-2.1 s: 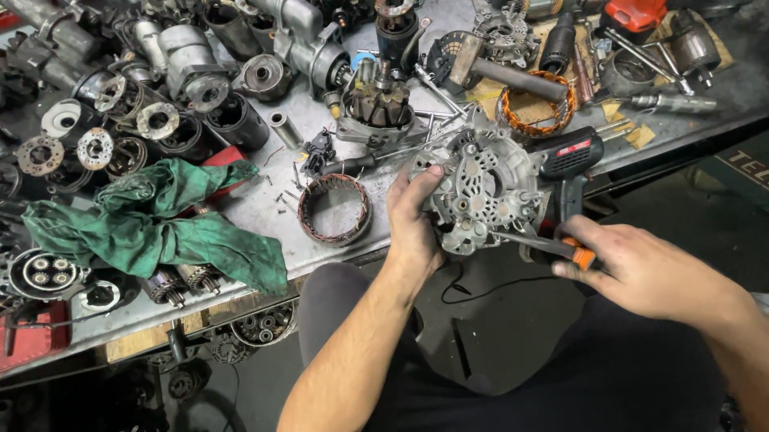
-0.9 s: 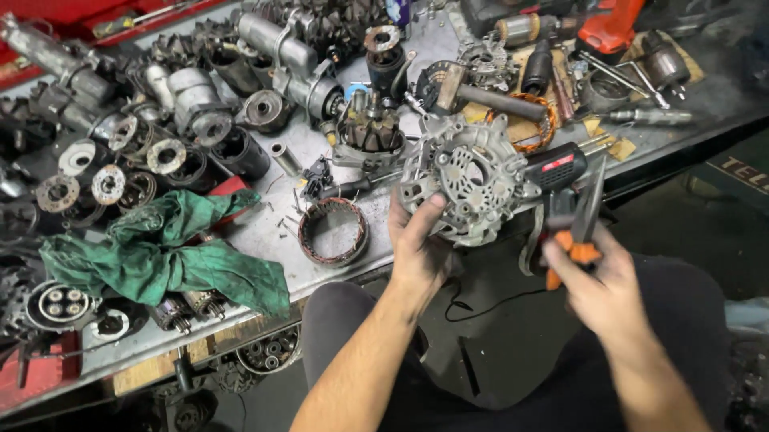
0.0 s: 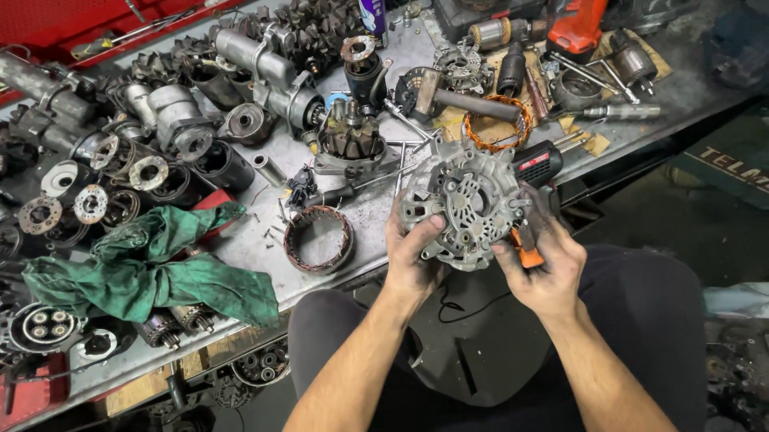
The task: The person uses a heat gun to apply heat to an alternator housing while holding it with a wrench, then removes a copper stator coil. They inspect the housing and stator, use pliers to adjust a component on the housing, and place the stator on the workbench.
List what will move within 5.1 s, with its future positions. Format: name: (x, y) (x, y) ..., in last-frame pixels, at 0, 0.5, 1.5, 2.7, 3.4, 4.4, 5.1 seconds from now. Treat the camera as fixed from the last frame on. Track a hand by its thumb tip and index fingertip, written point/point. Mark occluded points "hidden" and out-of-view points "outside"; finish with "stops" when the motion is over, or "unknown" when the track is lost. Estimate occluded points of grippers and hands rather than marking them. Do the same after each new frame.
silver alternator housing: (469, 202) (456, 202) (437, 206) (435, 208) (437, 207) (446, 211) (399, 202)
orange-handled needle-nose pliers: (524, 242) (579, 237) (588, 243) (538, 246) (549, 245) (498, 257) (610, 255)
left hand: (445, 218)/(428, 192) (418, 219)/(417, 181) (384, 202)/(401, 180) (389, 219)/(409, 171) (386, 213)/(399, 169) (391, 213)/(413, 184) (351, 216)/(352, 204)
right hand: (490, 240)/(518, 200) (531, 248)/(549, 225) (608, 263)/(592, 224) (553, 282)/(566, 268) (568, 281)/(564, 262) (483, 267)/(500, 205) (597, 227)/(594, 232)

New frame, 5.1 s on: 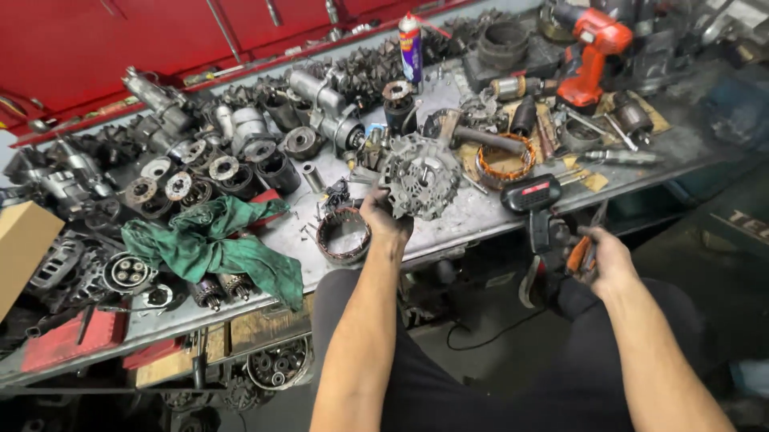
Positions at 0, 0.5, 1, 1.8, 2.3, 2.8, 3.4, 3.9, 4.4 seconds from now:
silver alternator housing: (419, 176) (450, 172) (458, 142) (491, 103) (485, 107) stops
orange-handled needle-nose pliers: (588, 244) (653, 206) (698, 144) (667, 138) stops
left hand: (383, 185)/(385, 178) (424, 153)/(422, 161) (434, 132)/(437, 134) (457, 85)/(465, 103) (465, 83)/(448, 88) (392, 112)/(386, 114) (435, 215)/(431, 205) (429, 223)/(425, 212) (423, 228)/(420, 218)
right hand: (582, 228)/(581, 234) (630, 204)/(638, 213) (696, 151)/(709, 137) (697, 283)/(707, 275) (687, 344)/(687, 334) (650, 269)/(663, 248) (459, 260)/(463, 245) (462, 266)/(465, 248) (478, 243)/(483, 230)

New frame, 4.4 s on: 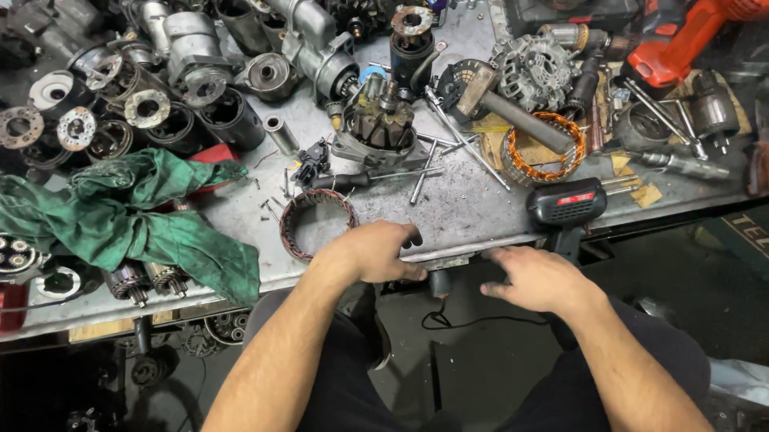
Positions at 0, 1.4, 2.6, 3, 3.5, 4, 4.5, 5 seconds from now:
dark copper stator ring: (318, 224) (315, 236) (528, 182) (571, 164) (551, 159) (527, 181) (517, 183) (526, 181)
left hand: (417, 273)/(412, 246) (314, 265)/(323, 246) (504, 143)/(489, 119) (509, 152)/(505, 148) (510, 151)/(496, 142) (523, 181)/(489, 198) (462, 148)/(481, 180) (493, 157)/(488, 144)
right hand: (487, 288)/(494, 263) (593, 176)/(525, 187) (617, 170)/(536, 154) (675, 167)/(553, 168) (603, 187)/(583, 162) (552, 193)/(555, 161) (466, 234)/(563, 160) (494, 215)/(570, 167)

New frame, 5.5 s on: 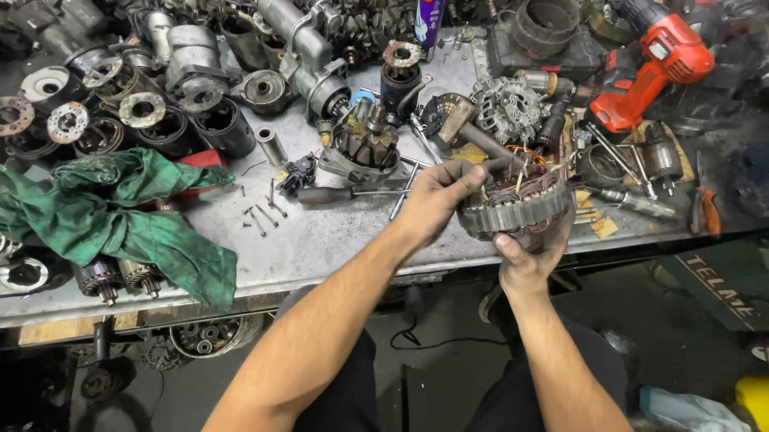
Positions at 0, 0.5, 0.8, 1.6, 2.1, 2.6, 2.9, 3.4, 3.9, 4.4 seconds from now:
dark copper stator ring: (513, 204) (492, 214) (479, 225) (476, 224) (476, 221) (474, 229) (476, 231) (479, 237) (475, 249) (504, 253)
left hand: (490, 170)/(490, 175) (478, 207)/(482, 168) (478, 203)/(471, 163) (491, 192)/(476, 185) (468, 164)/(466, 161) (472, 191)/(467, 167) (467, 197)/(461, 184) (481, 209)/(472, 196) (463, 194)/(456, 190) (468, 213)/(469, 190)
right hand: (491, 236)/(558, 190) (484, 253)/(525, 189) (465, 262)/(506, 197) (448, 263)/(502, 206) (451, 263)/(490, 213) (455, 272)/(481, 221) (456, 273)/(480, 225) (455, 267)/(494, 232) (455, 296)/(506, 227) (516, 309)/(522, 210)

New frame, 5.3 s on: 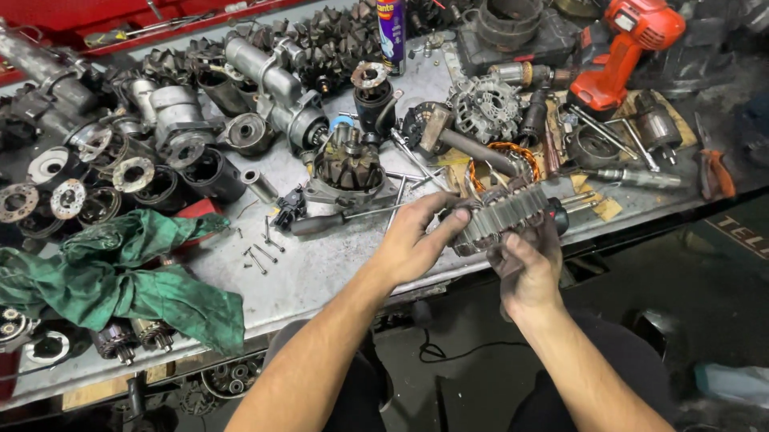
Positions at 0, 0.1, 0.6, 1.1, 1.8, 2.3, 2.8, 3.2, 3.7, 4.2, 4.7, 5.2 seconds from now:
dark copper stator ring: (501, 216) (497, 213) (461, 229) (487, 226) (489, 232) (482, 243) (463, 244) (453, 246) (537, 215) outside (605, 195) (447, 232)
left hand: (464, 213)/(464, 212) (463, 205)/(463, 216) (439, 188)/(445, 204) (423, 177)/(421, 186) (459, 198)/(455, 225) (461, 210)/(443, 247) (476, 267)/(451, 260) (469, 287)/(447, 266) (466, 217)/(458, 200) (460, 225)/(448, 215) (472, 237)/(461, 234) (430, 241)/(414, 241)
right hand: (504, 230)/(529, 209) (509, 225)/(528, 209) (500, 214)/(478, 233) (486, 215)/(471, 239) (497, 221)/(483, 216) (519, 235)/(494, 202) (520, 221)/(470, 235) (482, 236)/(468, 271) (563, 236)/(545, 254) (754, 260)/(744, 266) (608, 213)/(584, 219) (469, 247)/(470, 270)

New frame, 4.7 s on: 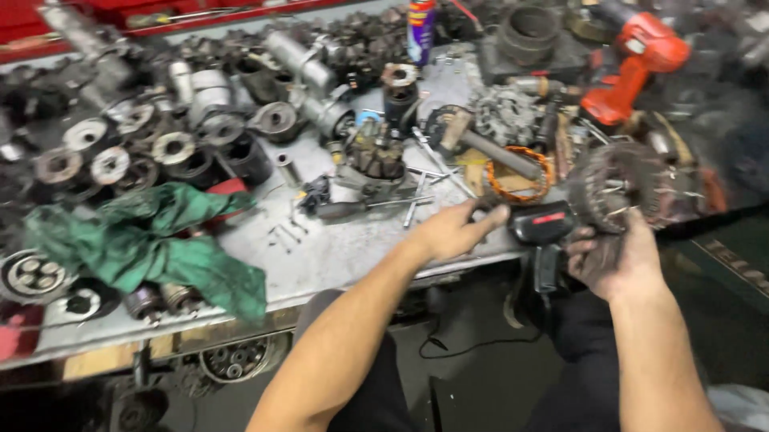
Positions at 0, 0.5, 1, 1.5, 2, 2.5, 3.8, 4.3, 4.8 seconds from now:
dark copper stator ring: (618, 188) (473, 214) (365, 259) (233, 227) (136, 238) (134, 237) hidden (133, 288) (133, 288)
left hand: (498, 218)/(483, 220) (452, 226)/(433, 229) (347, 252)/(342, 265) (219, 234)/(233, 240) (141, 239)/(156, 267) (134, 242)/(155, 263) unknown
right hand: (619, 206)/(597, 211) (488, 233)/(487, 256) (453, 289)/(465, 284) (452, 285)/(457, 272) (453, 287)/(458, 274) (464, 285)/(469, 270) outside outside/(722, 429) (665, 416)/(606, 385)

